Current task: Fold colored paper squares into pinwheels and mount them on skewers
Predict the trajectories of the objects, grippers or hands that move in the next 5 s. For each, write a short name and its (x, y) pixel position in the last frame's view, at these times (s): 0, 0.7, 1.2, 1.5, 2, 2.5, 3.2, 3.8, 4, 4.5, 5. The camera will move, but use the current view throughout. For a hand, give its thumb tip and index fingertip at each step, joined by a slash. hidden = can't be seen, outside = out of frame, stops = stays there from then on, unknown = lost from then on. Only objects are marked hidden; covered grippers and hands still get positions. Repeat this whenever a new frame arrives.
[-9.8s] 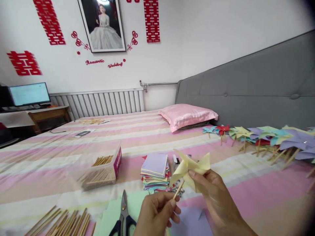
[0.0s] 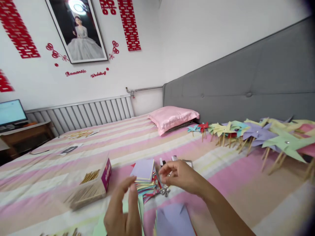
purple paper square with diagonal cuts: (174, 222) (174, 222) (174, 222) (172, 219) (165, 190) (158, 191) (167, 193) (166, 168) (160, 175) (157, 193) (157, 194)
left hand: (133, 187)/(134, 182) (150, 186)/(149, 188) (155, 188)/(153, 191) (155, 186)/(154, 190) (153, 184)/(161, 195) (157, 185)/(157, 177) (166, 194)/(172, 202) (153, 185)/(159, 188) (151, 182)/(168, 193) (155, 186)/(160, 182) (155, 187)/(158, 183)
right hand: (163, 182)/(160, 177) outside/(174, 216) (184, 219)/(173, 204) (180, 208)/(175, 209) (174, 178)/(173, 180) (166, 179)/(166, 183) (167, 175)/(167, 176) (174, 158)/(175, 158) (169, 165)/(169, 165) (176, 199)/(171, 205) (175, 193)/(163, 182)

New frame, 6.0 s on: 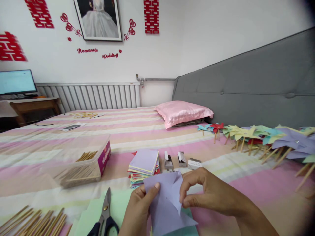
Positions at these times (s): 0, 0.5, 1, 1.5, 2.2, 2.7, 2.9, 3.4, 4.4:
purple paper square with diagonal cuts: (166, 200) (167, 200) (168, 202) (169, 200) (164, 194) (163, 192) (167, 193) (171, 198) (154, 187)
left hand: (161, 180)/(168, 184) (162, 182)/(169, 189) (164, 184)/(170, 190) (172, 193)/(173, 193) (165, 188)/(165, 184) (166, 186)/(164, 182) (160, 183)/(163, 178) (173, 195)/(173, 199) (151, 181)/(152, 174)
right hand: (182, 205)/(181, 207) (178, 203)/(180, 204) (181, 199)/(183, 202) (181, 198)/(183, 200) (173, 188)/(171, 186) (170, 185)/(165, 152) (175, 188)/(168, 153) (177, 193)/(164, 158) (178, 199)/(163, 186)

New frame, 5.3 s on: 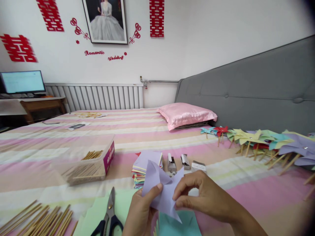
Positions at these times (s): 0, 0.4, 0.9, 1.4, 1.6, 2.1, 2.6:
purple paper square with diagonal cuts: (163, 189) (160, 186) (160, 184) (160, 184) (161, 184) (161, 184) (158, 184)
left hand: (165, 183)/(166, 184) (162, 180)/(163, 180) (162, 181)/(163, 180) (165, 181)/(164, 184) (165, 182)/(164, 185) (165, 181)/(165, 183) (160, 181)/(161, 180)
right hand: (175, 205)/(173, 205) (165, 186)/(168, 192) (166, 181)/(170, 187) (166, 179)/(175, 184) (166, 179)/(177, 183) (166, 179)/(176, 183) (166, 179)/(174, 178)

